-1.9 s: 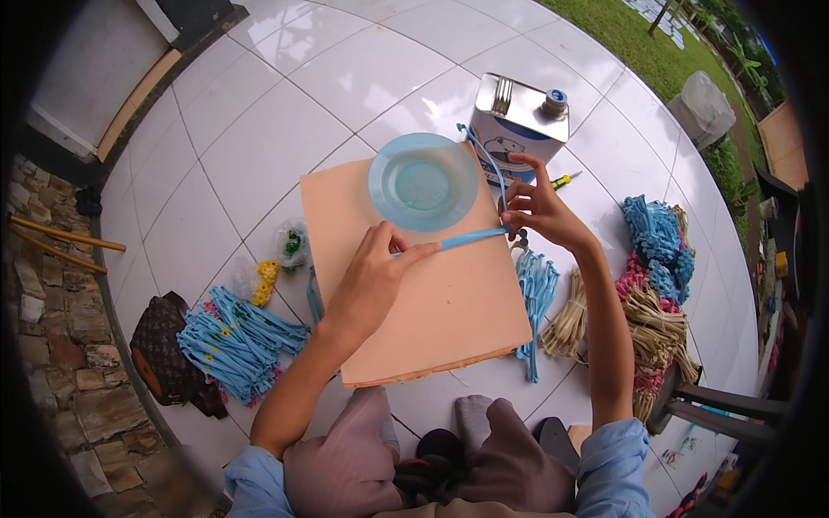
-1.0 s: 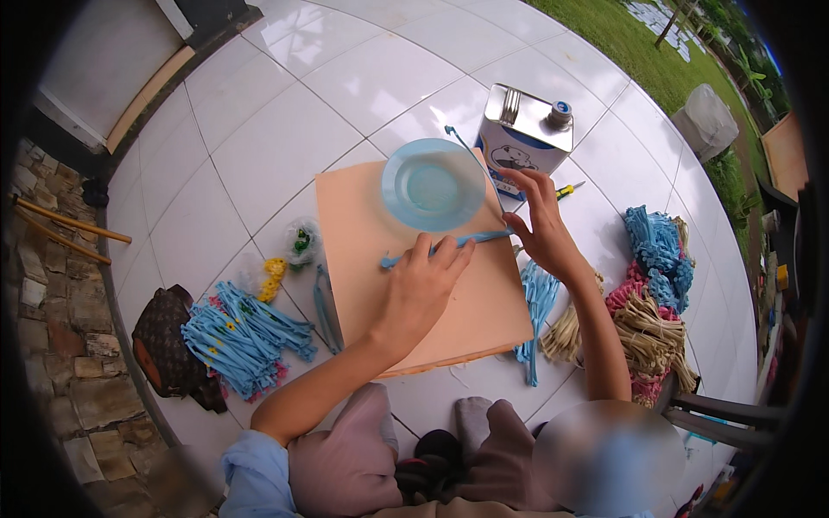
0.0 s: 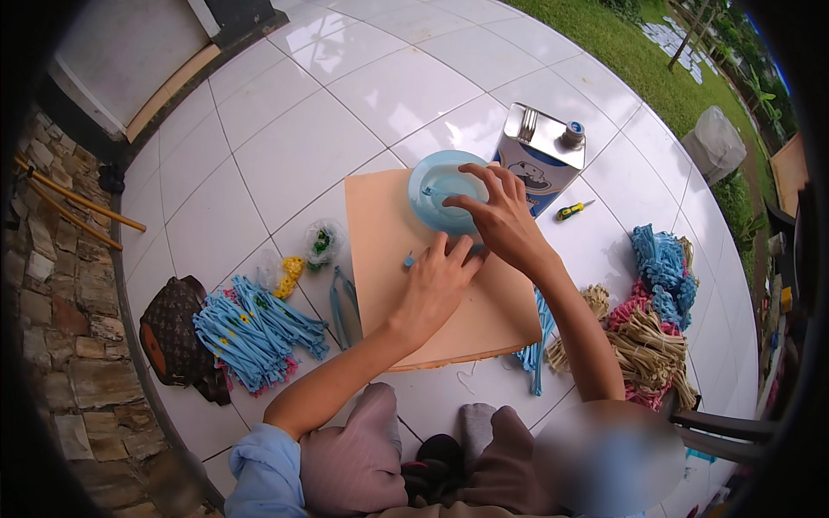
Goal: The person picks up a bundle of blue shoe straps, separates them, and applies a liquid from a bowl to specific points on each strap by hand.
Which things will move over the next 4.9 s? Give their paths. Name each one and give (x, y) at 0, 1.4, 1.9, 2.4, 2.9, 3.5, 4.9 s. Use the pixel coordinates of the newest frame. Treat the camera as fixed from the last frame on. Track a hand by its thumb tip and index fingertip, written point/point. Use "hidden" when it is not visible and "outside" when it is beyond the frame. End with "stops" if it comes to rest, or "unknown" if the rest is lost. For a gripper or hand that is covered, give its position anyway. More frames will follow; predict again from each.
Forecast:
light blue shoe straps: (474, 249) (495, 245) (412, 335) (292, 300) (351, 311) hidden hidden
left hand: (457, 271)/(485, 248) (455, 263)/(463, 249) (338, 321)/(314, 330) (315, 308)/(315, 281) (336, 300)/(349, 299) (564, 312)/(572, 292) (565, 390)/(562, 365)
right hand: (477, 218)/(452, 205) (536, 245)/(541, 226) (515, 354)/(567, 290) (280, 266)/(303, 218) (354, 309)/(368, 292) (654, 309)/(664, 263) (613, 364)/(667, 307)

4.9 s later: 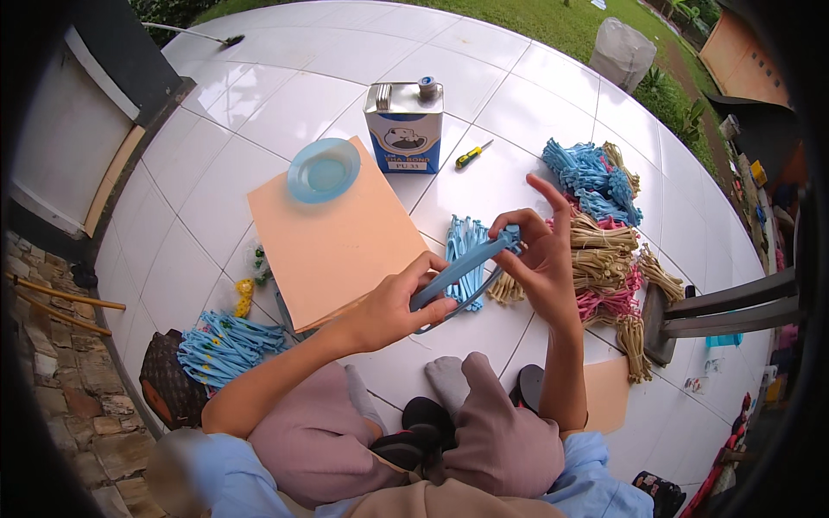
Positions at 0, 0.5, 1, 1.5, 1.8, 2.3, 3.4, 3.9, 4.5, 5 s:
light blue shoe straps: (464, 268) (415, 315) (396, 372) (447, 260) (424, 253) (464, 238) (422, 222) (448, 247) (463, 306) (474, 254)
cardboard box with peach sheet top: (338, 236) (338, 236) (338, 236) (338, 236) (338, 236) (338, 236) (338, 236) (338, 240) (351, 270) (349, 274)
translucent blue bowl: (324, 171) (324, 171) (324, 171) (324, 171) (324, 171) (324, 171) (324, 171) (330, 174) (356, 206) (352, 206)
left hand: (451, 292)/(447, 273) (420, 330)/(428, 344) (363, 287)/(369, 339) (424, 229)/(449, 254) (382, 211)/(413, 206) (421, 270)/(422, 231) (311, 267)/(275, 247) (314, 276)/(294, 256) (317, 306)/(299, 282) (313, 301)/(312, 284)
right hand: (492, 253)/(526, 179) (422, 325)/(431, 238) (428, 293)/(425, 243) (467, 303)/(472, 243) (452, 306)/(459, 236) (457, 274)/(479, 220) (426, 235)/(439, 183) (422, 245)/(453, 195) (434, 306)/(471, 257) (449, 265)/(456, 185)

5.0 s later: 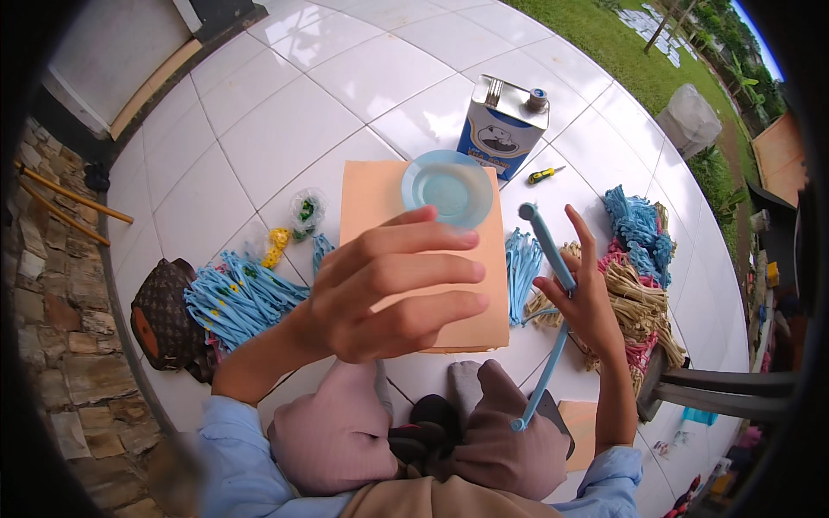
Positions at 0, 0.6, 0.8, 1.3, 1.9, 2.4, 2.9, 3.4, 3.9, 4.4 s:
light blue shoe straps: (565, 282) (498, 264) (490, 248) (485, 239) (487, 238) (483, 238) (481, 236) (479, 237) (482, 237) (472, 238)
left hand: (450, 302)/(464, 286) (437, 276)/(460, 265) (429, 263)/(457, 250) (425, 259)/(461, 242) (430, 263)/(464, 240) (431, 261)/(462, 241) stops
right hand: (537, 285)/(569, 213) (517, 274)/(508, 203) (513, 260)/(514, 198) (500, 248)/(519, 203) (497, 254)/(528, 217) (500, 255)/(529, 231) (508, 244)/(496, 199) (504, 246)/(466, 201) (505, 248)/(468, 204) (511, 249)/(488, 236)

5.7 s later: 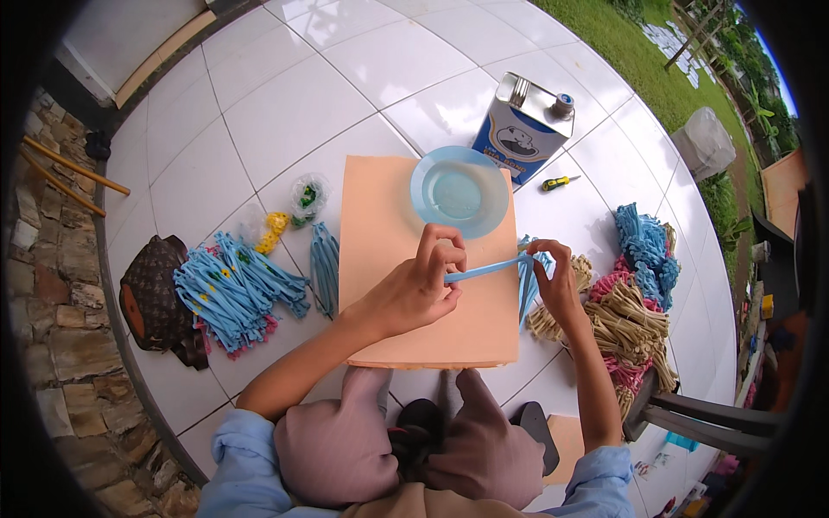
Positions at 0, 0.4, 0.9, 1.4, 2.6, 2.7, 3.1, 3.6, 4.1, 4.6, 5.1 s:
light blue shoe straps: (499, 267) (568, 304) (677, 252) (597, 274) (789, 328) (753, 335) (563, 274) (487, 257) (491, 252) (501, 269) (497, 260)
left hand: (450, 282)/(458, 251) (479, 323)/(517, 291) (356, 188)/(239, 144) (668, 133)/(641, 78) unknown
right hand: (533, 263)/(541, 246) (602, 287)/(625, 278) (702, 289)/(748, 243) (657, 29)/outside unknown

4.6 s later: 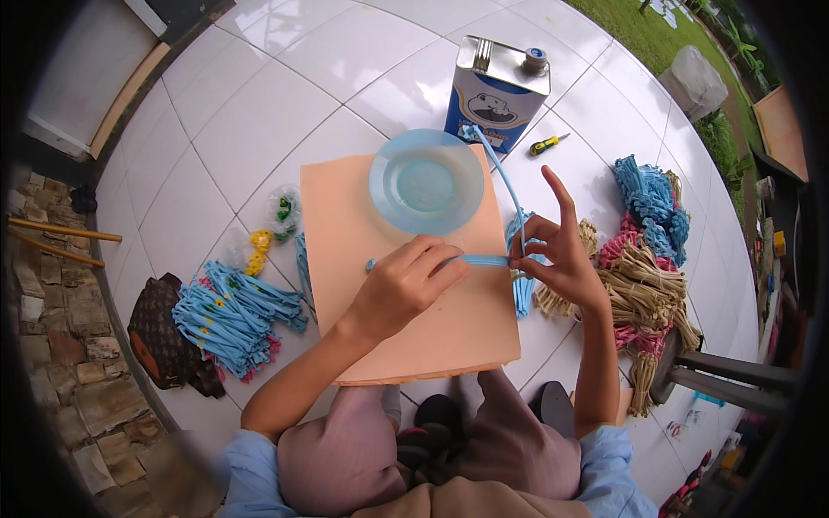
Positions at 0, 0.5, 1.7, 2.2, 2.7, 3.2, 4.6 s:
light blue shoe straps: (492, 260) (487, 249) (487, 246) (483, 245) (470, 246) (477, 245) (479, 245)
left hand: (446, 275)/(454, 265) (436, 273)/(452, 254) (425, 271)/(450, 252) (428, 269)/(458, 251) (432, 268)/(459, 249) (435, 269)/(460, 249) (439, 264)/(460, 250)
right hand: (512, 265)/(543, 170) (508, 245)/(557, 163) (506, 234)/(546, 164) (509, 234)/(546, 176) (510, 242)/(483, 237) (510, 241)/(490, 234) (507, 239)/(477, 214)

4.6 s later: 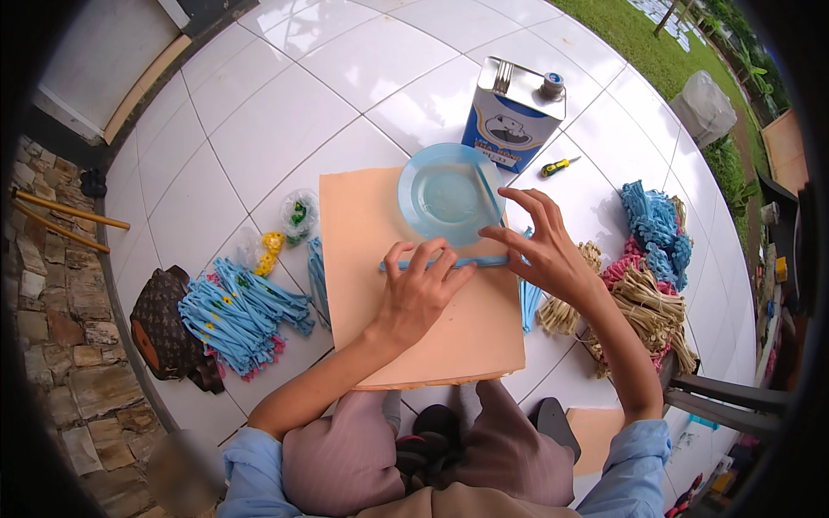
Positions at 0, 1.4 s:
light blue shoe straps: (488, 262) (507, 280)
right hand: (515, 257)/(489, 232) (533, 276)/(552, 259)

